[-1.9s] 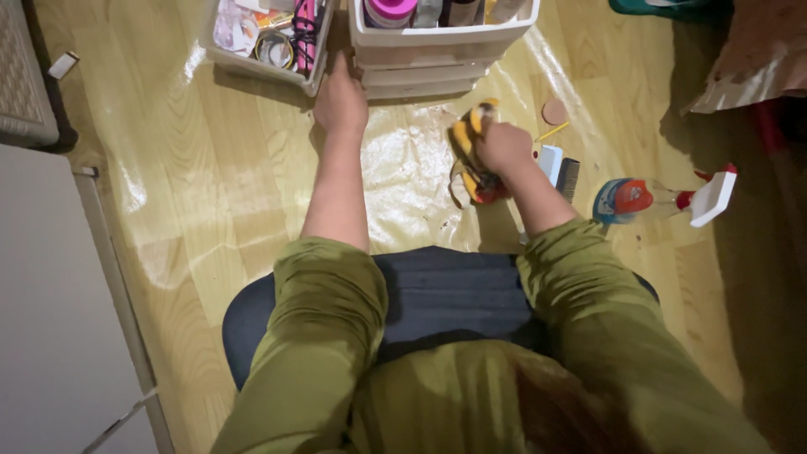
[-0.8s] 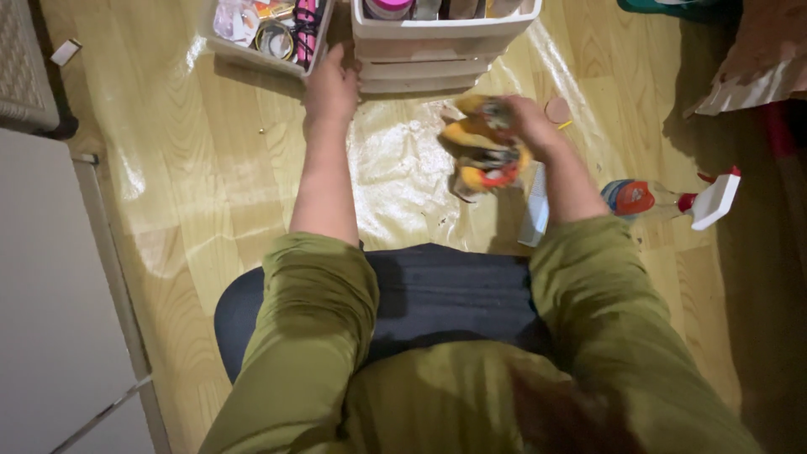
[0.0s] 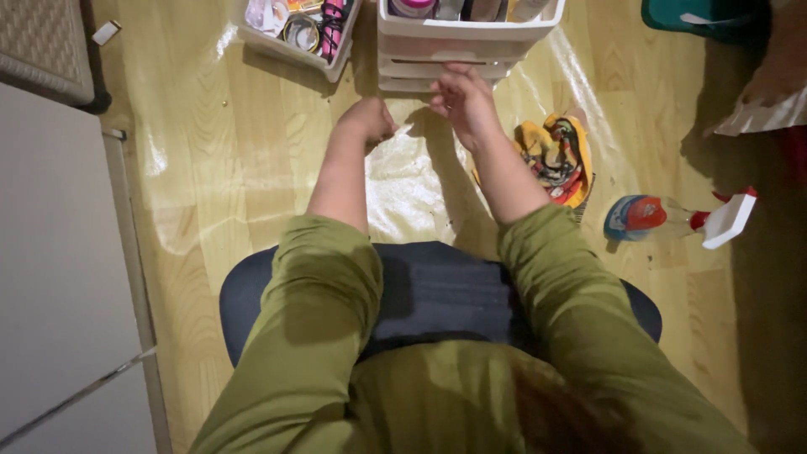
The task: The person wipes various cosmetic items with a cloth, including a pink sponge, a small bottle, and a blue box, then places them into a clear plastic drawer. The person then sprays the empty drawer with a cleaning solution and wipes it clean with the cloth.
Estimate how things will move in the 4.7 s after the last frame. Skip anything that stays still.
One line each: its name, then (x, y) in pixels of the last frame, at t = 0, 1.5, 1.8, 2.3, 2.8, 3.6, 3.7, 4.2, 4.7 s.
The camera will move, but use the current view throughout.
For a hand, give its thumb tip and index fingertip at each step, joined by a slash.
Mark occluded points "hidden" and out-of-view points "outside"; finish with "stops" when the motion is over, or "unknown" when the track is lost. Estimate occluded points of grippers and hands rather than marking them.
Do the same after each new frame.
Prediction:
yellow patterned cloth: (552, 160) (552, 160) (552, 160) (582, 155) (635, 192) stops
clear plastic drawer: (298, 28) (301, 11) (295, 1) outside (411, 180) (486, 204) (492, 195) (528, 156) (536, 140)
bunch of small cosmetics, cards and cords: (298, 24) (301, 6) outside outside (404, 173) (482, 184) (485, 186) (517, 145) (498, 135)
left hand: (393, 127)/(388, 126) (307, 35)/(272, 48) (301, 37)/(311, 57) (239, 19)/(233, 27) (337, 213)/(337, 194) (434, 170)/(421, 192) (436, 150)/(421, 184) (453, 157)/(453, 152) (419, 120)/(432, 144)
right hand: (451, 78)/(447, 66) (451, 81)/(454, 46) (442, 140)/(430, 119) (556, 194)/(567, 156) (542, 207)/(538, 165) (531, 227)/(525, 188) (538, 228)/(532, 189) (564, 182)/(563, 178) (601, 161)/(576, 159)

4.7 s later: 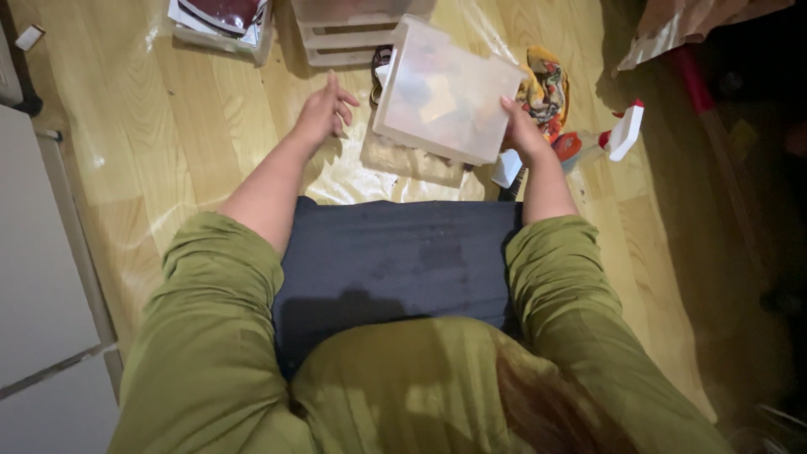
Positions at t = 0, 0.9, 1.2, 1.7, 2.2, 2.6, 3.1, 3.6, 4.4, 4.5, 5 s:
clear plastic drawer: (448, 93) (383, 82) (367, 105) (288, 53) (239, 44) (309, 61) (330, 71) (297, 46) (327, 76) (326, 77) (329, 82)
spray bottle with white and red trigger: (595, 141) (595, 141) (595, 141) (595, 141) (586, 154) (584, 169) (481, 176) (465, 190) (509, 210) (513, 242) (475, 343)
left hand: (330, 75)/(352, 104) (327, 87)/(346, 106) (315, 111)/(303, 94) (245, 110)/(193, 61) (219, 107)/(175, 88) (263, 101)/(250, 92) (283, 103)/(269, 84) (255, 97)/(234, 79) (273, 107)/(251, 74) (269, 108)/(241, 70) (275, 111)/(246, 74)
right hand: (504, 99)/(488, 108) (441, 141)/(473, 110) (426, 174)/(432, 152) (589, 174)/(617, 156) (599, 129)/(618, 128) (596, 147)/(627, 141) (464, 186)/(472, 165) (454, 190)/(473, 159) (517, 194)/(560, 162) (504, 220)/(526, 190) (450, 317)/(458, 312)

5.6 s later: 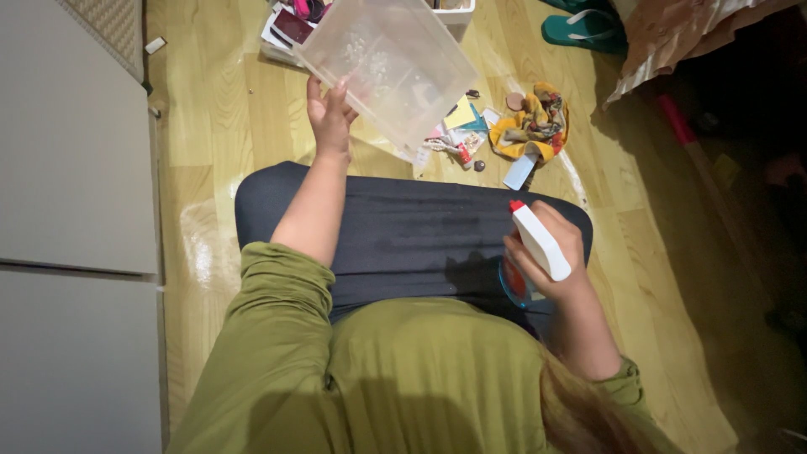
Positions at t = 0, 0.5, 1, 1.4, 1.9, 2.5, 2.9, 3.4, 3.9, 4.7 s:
yellow patterned cloth: (532, 125) (532, 125) (532, 125) (532, 125) (532, 125) (532, 125) (532, 125) (535, 118) (573, 103) (449, 98)
clear plastic drawer: (385, 69) (386, 70) (349, 87) (354, 87) (379, 72) (356, 57) (356, 51) (382, 78) (389, 71) (431, 87)
spray bottle with white and red trigger: (530, 256) (540, 253) (534, 264) (518, 267) (528, 264) (648, 146) (626, 156) (617, 147) stops
left hand: (342, 83)/(327, 66) (334, 78)/(330, 62) (352, 40)/(375, 28) (390, 48)/(411, 27) (354, 7)/(376, 9) (294, 41)/(302, 38) (298, 37)/(302, 43) (334, 59)/(329, 65) (341, 51)/(337, 49) (404, 69)/(381, 49)
right hand: (508, 239)/(515, 231) (526, 241)/(532, 210) (522, 256)/(526, 225) (502, 260)/(506, 241) (515, 260)/(521, 229) (662, 120)/(685, 117) (647, 148)/(657, 150) (546, 132)/(570, 132) (619, 89)/(617, 97) (452, 64)/(468, 45)

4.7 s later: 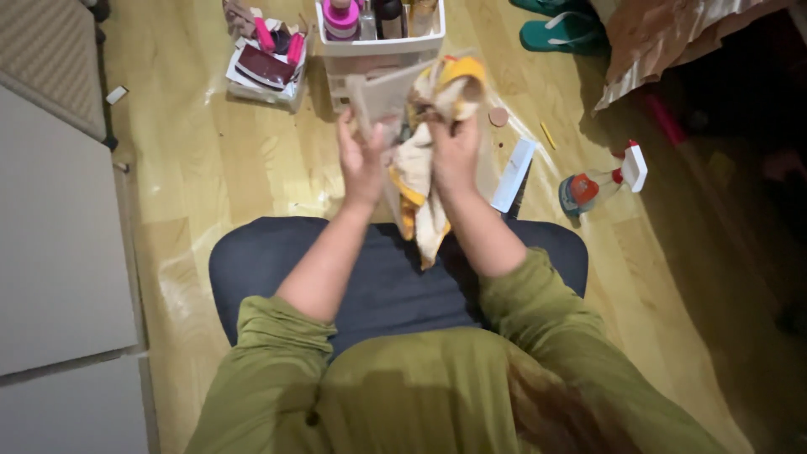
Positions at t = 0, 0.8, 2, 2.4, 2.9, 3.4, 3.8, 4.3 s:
yellow patterned cloth: (429, 151) (412, 216) (420, 214) (409, 229) (586, 162) (491, 195) (463, 204) (452, 113)
clear plastic drawer: (410, 139) (421, 150) (405, 156) (415, 158) (388, 133) (427, 176) (414, 188) (411, 144)
left hand: (380, 126)/(355, 103) (380, 141)/(361, 120) (380, 142)/(358, 119) (381, 142)/(359, 117) (326, 122)/(332, 99) (380, 130)/(378, 110) (424, 193)/(441, 152) (377, 157)/(408, 154)
right hand: (429, 117)/(443, 95) (424, 196)/(417, 185) (426, 210)/(430, 207) (413, 215)/(403, 213) (600, 144)/(586, 131) (493, 168)/(487, 150) (452, 196)/(458, 183) (447, 113)/(448, 89)

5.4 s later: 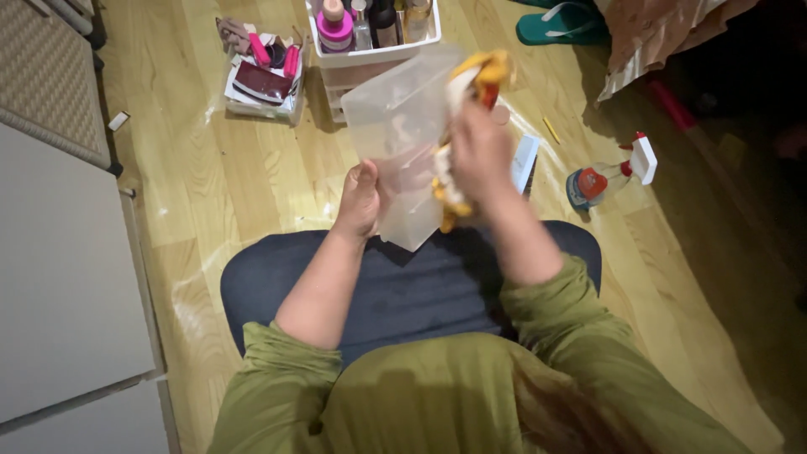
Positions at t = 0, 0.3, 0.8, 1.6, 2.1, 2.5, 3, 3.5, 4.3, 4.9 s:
yellow patterned cloth: (464, 126) (414, 203) (424, 187) (450, 196) (420, 215) (407, 211) (466, 176) (385, 233) (400, 225) (408, 277)
clear plastic drawer: (406, 143) (391, 126) (403, 138) (400, 138) (382, 120) (384, 133) (390, 152) (336, 118) (386, 188) (396, 181)
left hand: (364, 162)/(402, 159) (334, 148)/(379, 130) (357, 152)/(391, 154) (350, 158)/(392, 151) (327, 144)/(373, 127) (329, 139)/(372, 124) (375, 152)/(401, 147) (315, 149)/(347, 152) (360, 176)/(392, 160) (373, 140)/(375, 126)
right hand: (451, 122)/(448, 101) (426, 222)/(409, 208) (399, 189)/(413, 159) (441, 137)/(449, 120) (408, 220)/(409, 204) (395, 217)/(397, 201) (461, 126)/(463, 110) (374, 244)/(375, 229) (365, 154)/(359, 131) (397, 289)/(393, 272)

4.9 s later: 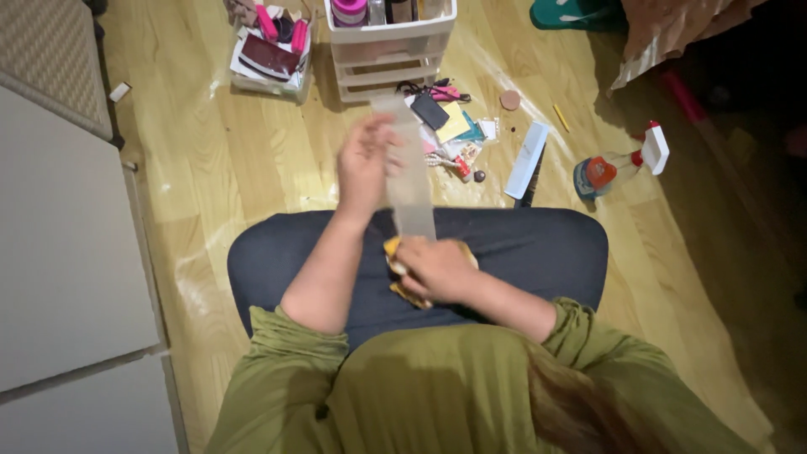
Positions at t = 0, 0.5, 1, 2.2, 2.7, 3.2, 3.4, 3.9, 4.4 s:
yellow patterned cloth: (416, 267) (474, 194) (515, 175) (527, 232) (460, 152) (464, 207) (490, 230) (454, 197) (475, 215)
clear plastic drawer: (406, 170) (404, 171) (438, 192) (426, 160) (457, 168) (441, 201) (445, 203) (447, 193) (452, 201)
left hand: (384, 128)/(386, 114) (413, 169)/(415, 136) (382, 178)/(356, 127) (369, 163)/(381, 137) (427, 195)/(408, 154) (417, 208)/(396, 174) (416, 206)/(398, 171) (414, 197)/(386, 165) (430, 222)/(409, 179)
right hand: (405, 280)/(401, 262) (473, 171)/(478, 153) (539, 128)/(528, 121) (514, 226)/(488, 204) (445, 141)/(431, 121) (458, 205)/(457, 194) (454, 237)/(458, 229) (427, 186)/(426, 163) (463, 169)/(467, 160)

